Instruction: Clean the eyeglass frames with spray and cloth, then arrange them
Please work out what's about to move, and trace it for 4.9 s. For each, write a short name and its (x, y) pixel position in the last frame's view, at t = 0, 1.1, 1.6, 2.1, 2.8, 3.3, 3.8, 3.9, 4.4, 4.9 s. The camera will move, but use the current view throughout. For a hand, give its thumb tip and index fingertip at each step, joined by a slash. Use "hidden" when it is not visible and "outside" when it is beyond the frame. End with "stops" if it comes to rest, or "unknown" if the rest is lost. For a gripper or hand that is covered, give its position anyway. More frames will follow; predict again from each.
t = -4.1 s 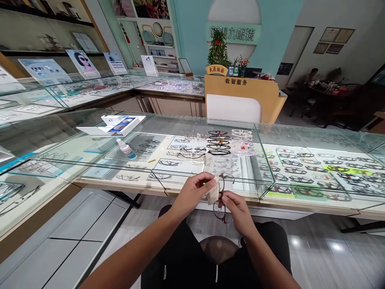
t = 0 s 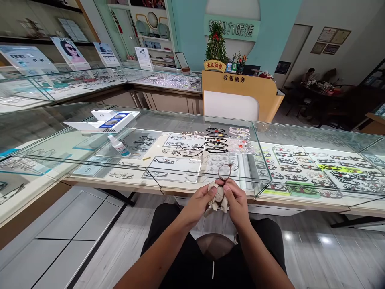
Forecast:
brown round eyeglasses: (224, 181) (242, 176) (236, 178) (232, 180) (233, 73) (231, 47) (229, 65) (228, 67) (225, 70) (223, 67)
beige cleaning cloth: (218, 200) (198, 182) (152, 147) (149, 152) stops
left hand: (219, 188)/(222, 191) (183, 171)/(185, 174) (150, 144)/(150, 142) (193, 169)/(192, 149) (214, 88)/(194, 48) (219, 62)/(200, 27) (223, 74)/(208, 55) (222, 75)/(207, 55) (222, 79)/(207, 50) (215, 78)/(203, 51)
right hand: (224, 187)/(215, 187) (247, 175)/(237, 177) (246, 181)/(232, 186) (240, 181)/(231, 190) (247, 97)/(267, 57) (244, 67)/(264, 34) (239, 79)/(251, 59) (238, 80)/(249, 62) (235, 83)/(242, 68) (233, 78)/(243, 59)

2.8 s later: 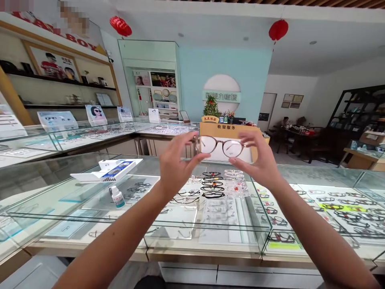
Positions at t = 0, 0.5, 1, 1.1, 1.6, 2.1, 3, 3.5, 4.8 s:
brown round eyeglasses: (220, 146) (218, 126) (218, 130) (218, 131) (216, 132) (214, 130) (217, 132) (216, 132) (216, 138)
left hand: (210, 155)/(198, 136) (212, 136)/(201, 120) (216, 138)/(206, 128) (215, 139)/(205, 128) (215, 141)/(205, 127) (211, 139)/(202, 125) (214, 140)/(205, 127) (213, 141)/(204, 125) (215, 145)/(214, 131)
right hand: (230, 158)/(238, 137) (228, 137)/(236, 124) (227, 140)/(233, 129) (227, 141)/(232, 130) (225, 142)/(228, 132) (223, 139)/(228, 129) (233, 134)/(232, 133) (232, 134)/(230, 134) (222, 143)/(220, 143)

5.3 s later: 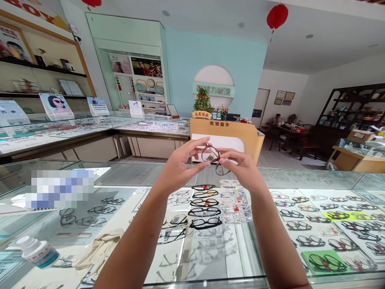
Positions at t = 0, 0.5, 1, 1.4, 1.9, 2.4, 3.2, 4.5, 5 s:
brown round eyeglasses: (216, 160) (219, 148) (202, 153) (181, 202) (179, 200) (179, 200) (179, 200) hidden hidden
clear thin-framed eyeglasses: hidden hidden hidden hidden hidden (178, 208) (186, 181) (218, 174) (215, 174)
left hand: (210, 164)/(210, 139) (217, 156)/(217, 157) (201, 157)/(199, 156) (173, 203)/(175, 203) (174, 209)/(175, 211) (172, 209)/(172, 207) (180, 184)/(178, 186) (211, 180)/(209, 185) (212, 181)/(212, 183)
right hand: (219, 159)/(217, 163) (224, 152)/(221, 151) (216, 162)/(218, 169) (216, 165)/(236, 179) (211, 167)/(233, 182) (209, 169)/(232, 184) (213, 168)/(234, 184) (233, 175)/(231, 173) (225, 181)/(222, 176)

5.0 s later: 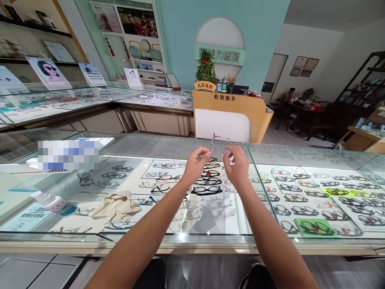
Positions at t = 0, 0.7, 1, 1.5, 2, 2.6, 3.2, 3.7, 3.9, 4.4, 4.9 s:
clear thin-framed eyeglasses: (215, 145) (219, 145) (220, 139) (204, 132) (218, 144) (225, 145) (231, 145) (232, 141) (228, 142) (206, 152) (212, 151)
small white spray bottle: (55, 204) (55, 204) (55, 204) (55, 204) (55, 204) (55, 204) (45, 205) (157, 155) (185, 153) (195, 159) (199, 162)
left hand: (212, 152)/(212, 155) (212, 153)/(212, 155) (207, 150)/(208, 153) (197, 144)/(197, 149) (213, 154)/(213, 155) (132, 183)/(133, 173) (67, 203)/(60, 202) (139, 134)/(160, 164) (176, 135)/(186, 161) (196, 150)/(195, 169) (202, 154)/(197, 173)
right hand: (225, 153)/(223, 148) (218, 157)/(214, 149) (222, 155)/(220, 151) (220, 157)/(222, 166) (210, 161)/(209, 152) (213, 162)/(212, 162) (218, 158)/(216, 158) (219, 156)/(216, 157) (217, 156)/(214, 159) (203, 164)/(201, 171) (212, 157)/(209, 163)

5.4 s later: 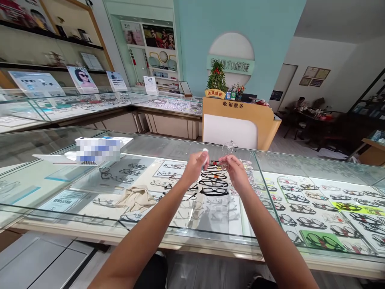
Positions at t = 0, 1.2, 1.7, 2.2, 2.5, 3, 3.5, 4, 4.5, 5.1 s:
beige cleaning cloth: (136, 199) (136, 199) (142, 201) (139, 187) (179, 165) (210, 160) (215, 156) (216, 156) (213, 158) (211, 158)
clear thin-framed eyeglasses: (227, 153) (230, 155) (229, 154) (231, 153) (234, 151) (235, 147) (223, 153) (222, 156) (218, 158) (216, 160)
small white spray bottle: (205, 157) (94, 180) (98, 177) stops
left hand: (206, 151)/(206, 166) (107, 181)/(87, 174) (141, 206)/(154, 197) (147, 175)/(142, 174) (180, 148)/(172, 149) (215, 139)/(207, 144) (216, 149)/(216, 157) (218, 153)/(216, 161) (220, 154)/(218, 162) (216, 150)/(216, 157)
right hand: (227, 156)/(224, 161) (226, 160)/(224, 163) (226, 160)/(224, 163) (228, 159)/(225, 162) (231, 157)/(228, 160) (233, 156)/(228, 160) (220, 160)/(217, 166) (220, 162)/(217, 169) (217, 166)/(214, 172) (217, 165)/(213, 171)

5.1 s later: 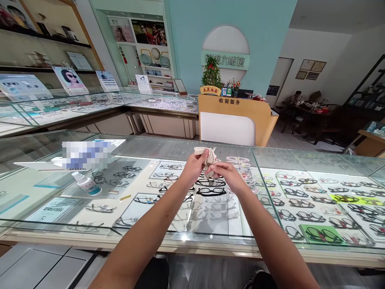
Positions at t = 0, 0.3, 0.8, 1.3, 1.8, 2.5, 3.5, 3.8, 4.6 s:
beige cleaning cloth: (206, 158) (206, 156) (205, 156) (205, 157) (218, 166) (217, 166) (215, 166) (214, 167) hidden
clear thin-framed eyeglasses: (211, 161) (211, 161) (210, 162) (210, 162) (229, 146) (222, 148) (222, 147) (222, 148) (235, 146)
left hand: (210, 150)/(211, 157) (214, 154)/(211, 157) (212, 153)/(212, 156) (211, 151)/(211, 157) (215, 155)/(220, 157) (226, 168)/(224, 166) (221, 162)/(221, 163) (219, 158)/(222, 158) unknown
right hand: (212, 165)/(208, 172) (212, 165)/(209, 171) (211, 166)/(208, 172) (209, 167)/(206, 173) (230, 153)/(224, 156) (223, 155)/(217, 156) (224, 155)/(216, 154) (222, 156)/(215, 158) (235, 152)/(232, 151)

